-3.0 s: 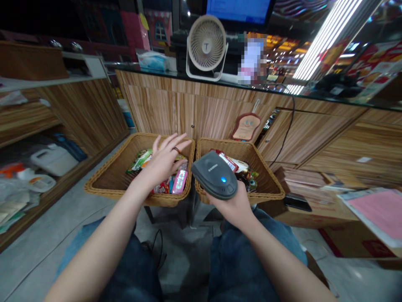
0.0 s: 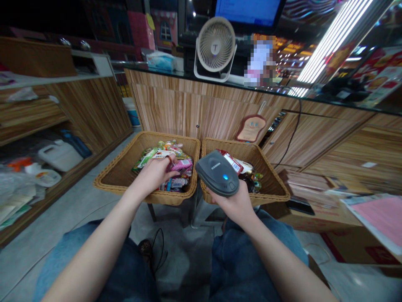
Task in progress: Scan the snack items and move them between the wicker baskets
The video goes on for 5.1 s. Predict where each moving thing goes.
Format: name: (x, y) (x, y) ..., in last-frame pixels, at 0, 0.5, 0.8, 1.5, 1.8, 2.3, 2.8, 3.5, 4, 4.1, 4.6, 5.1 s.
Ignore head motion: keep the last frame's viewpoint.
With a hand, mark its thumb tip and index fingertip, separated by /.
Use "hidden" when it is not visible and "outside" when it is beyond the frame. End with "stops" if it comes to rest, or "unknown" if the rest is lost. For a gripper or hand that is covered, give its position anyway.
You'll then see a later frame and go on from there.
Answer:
gray barcode scanner: (217, 174) (209, 176) (210, 176) (220, 195) (224, 192) (212, 184) (204, 182) (205, 183) (218, 188) (218, 186) (222, 169) (216, 171)
small pink candy box: (180, 165) (176, 154) (176, 152) (235, 159) (242, 164) (257, 185) stops
white and orange snack box: (164, 155) (164, 155) (164, 155) (164, 155) (164, 155) (164, 155) (167, 162) (171, 162) (231, 139) (235, 156) (250, 152) (250, 152)
left hand: (179, 172)/(176, 165) (167, 162)/(173, 151) (166, 162)/(171, 151) (224, 163)/(233, 156) (227, 171)/(235, 159) (168, 167)/(166, 145) (158, 171)/(175, 153) (163, 173)/(182, 151) (221, 149)/(247, 144) (220, 148)/(246, 141) (161, 170)/(180, 161) (162, 173)/(182, 157)
right hand: (208, 188)/(208, 183) (203, 190)/(205, 191) (203, 190)/(203, 191) (219, 208)/(228, 208) (222, 204)/(227, 204) (206, 196)/(211, 196) (201, 197)/(204, 194) (203, 197)/(206, 195) (215, 201)/(220, 199) (215, 200)/(220, 197) (216, 182)/(215, 178) (211, 185)/(211, 182)

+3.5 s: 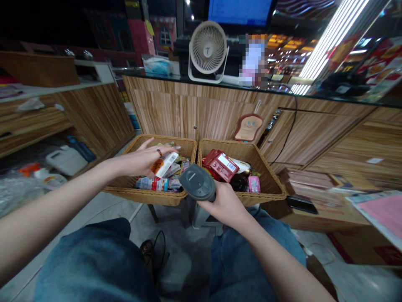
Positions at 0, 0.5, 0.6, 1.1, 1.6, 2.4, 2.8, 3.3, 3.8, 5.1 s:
gray barcode scanner: (198, 183) (208, 187) (208, 185) (213, 169) (208, 171) (198, 177) (199, 179) (204, 179) (200, 176) (194, 175)
white and orange snack box: (165, 164) (223, 140) (229, 156) (247, 152) stops
white and orange snack box: (173, 170) (173, 170) (173, 170) (173, 170) (170, 165) (170, 144) (174, 143) (221, 150) (228, 143) (228, 143)
red, white and blue snack pouch: (153, 184) (153, 184) (153, 184) (153, 184) (153, 184) (153, 184) (153, 184) (153, 184) (153, 184) (169, 163)
left hand: (160, 174)/(177, 152) (215, 149)/(240, 144) (214, 149)/(239, 140) (159, 172)/(178, 162) (160, 174)/(179, 158) (177, 158)/(174, 129) (177, 156)/(178, 129) (202, 147)/(223, 137) (156, 181)/(163, 174) (166, 151)/(163, 153)
right hand: (196, 197)/(199, 195) (206, 200)/(210, 198) (206, 199)/(210, 196) (207, 182)/(206, 178) (203, 185)/(202, 182) (197, 189)/(197, 188) (197, 190)/(199, 188) (201, 189)/(199, 180) (196, 188)/(197, 184) (192, 190)/(192, 185)

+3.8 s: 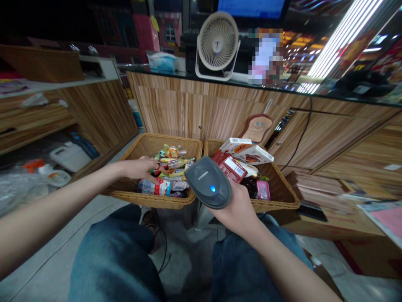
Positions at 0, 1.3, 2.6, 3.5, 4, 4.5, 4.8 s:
gray barcode scanner: (209, 183) (201, 180) (214, 177) (211, 178) (207, 179) (209, 181) (211, 179)
red, white and blue snack pouch: (155, 187) (174, 167) (248, 173) stops
clear tube of colorful candy: hidden hidden hidden (177, 157) (186, 146) (192, 148) (234, 153)
left hand: (159, 183)/(167, 175) (171, 153)/(168, 154) (169, 160)/(167, 151) (176, 162)/(173, 156) (181, 159)/(176, 142) (187, 159)/(182, 143) (226, 162)/(225, 145)

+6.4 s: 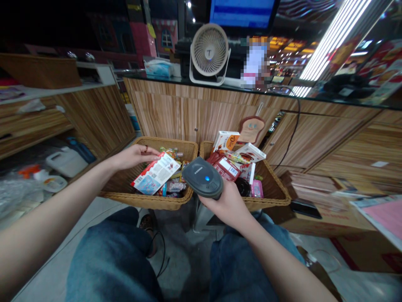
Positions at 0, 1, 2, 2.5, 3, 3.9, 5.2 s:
gray barcode scanner: (203, 178) (192, 192) (209, 175) (210, 175) (208, 176) (196, 185) (202, 180)
red, white and blue snack pouch: (156, 174) (172, 156) (234, 162) stops
yellow figure-shaped candy pack: (169, 154) (169, 154) (169, 154) (169, 154) (166, 161) (166, 161) (239, 157)
left hand: (161, 160)/(162, 159) (166, 142)/(162, 141) (161, 159)/(161, 154) (165, 158)/(163, 150) (169, 166)/(160, 159) (164, 156)/(164, 150) (167, 181)/(169, 176)
right hand: (199, 193)/(199, 186) (193, 209)/(193, 203) (203, 190)/(203, 184) (205, 190)/(203, 183) (204, 191)/(202, 184) (197, 199)/(198, 194) (200, 194)/(200, 189)

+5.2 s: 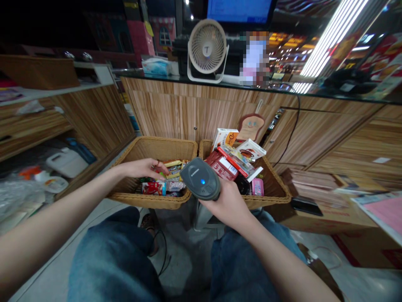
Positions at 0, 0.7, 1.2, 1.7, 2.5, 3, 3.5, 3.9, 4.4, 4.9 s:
gray barcode scanner: (201, 179) (203, 178) (203, 177) (199, 180) (205, 179) (218, 171) (211, 173) (208, 172) (188, 182) (193, 182)
red snack packet with blue edge: (154, 188) (163, 166) (169, 171) (164, 151) (202, 148) (238, 174) stops
orange snack bar: (174, 164) (174, 164) (174, 164) (174, 164) (174, 164) (174, 164) (174, 164) (169, 156) (157, 161) (155, 160)
left hand: (166, 180)/(169, 176) (171, 164)/(167, 158) (160, 183)/(169, 160) (158, 161)/(157, 144) (192, 154)/(195, 135) (177, 155)/(180, 136) (170, 172)/(170, 161) (164, 162)/(162, 159) (155, 167)/(161, 154) (153, 168)/(159, 155)
right hand: (199, 193)/(199, 188) (200, 191)/(202, 188) (201, 191)/(203, 188) (197, 195)/(197, 190) (201, 193)/(202, 187) (210, 187)/(209, 182) (206, 187)/(204, 181) (203, 187)/(202, 180) (186, 196)/(186, 189) (190, 197)/(188, 189)

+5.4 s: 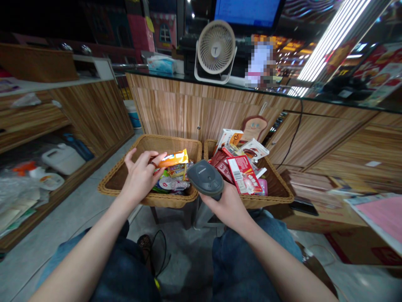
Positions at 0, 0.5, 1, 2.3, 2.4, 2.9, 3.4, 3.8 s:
gray barcode scanner: (205, 180) (200, 205) (216, 184) (208, 183) (205, 186) (202, 190) (211, 188) (215, 181)
orange snack bar: (172, 159) (224, 170) hidden (222, 176) (222, 176) (222, 176) hidden hidden
white oval snack pack: (172, 183) (172, 183) (172, 183) (173, 160) (176, 159) (178, 156) (242, 161) (242, 161)
left hand: (162, 166)/(166, 154) (207, 168)/(215, 154) (162, 160)/(159, 146) (155, 151)/(156, 154) (155, 150)/(156, 154) (160, 149)/(158, 152) (206, 155)/(205, 148) (172, 168)/(170, 158)
right hand: (202, 193)/(200, 187) (201, 217)/(201, 209) (209, 197)/(210, 190) (205, 198)/(201, 188) (203, 201)/(199, 192) (201, 206)/(197, 198) (207, 202)/(206, 192) (210, 195)/(209, 189)

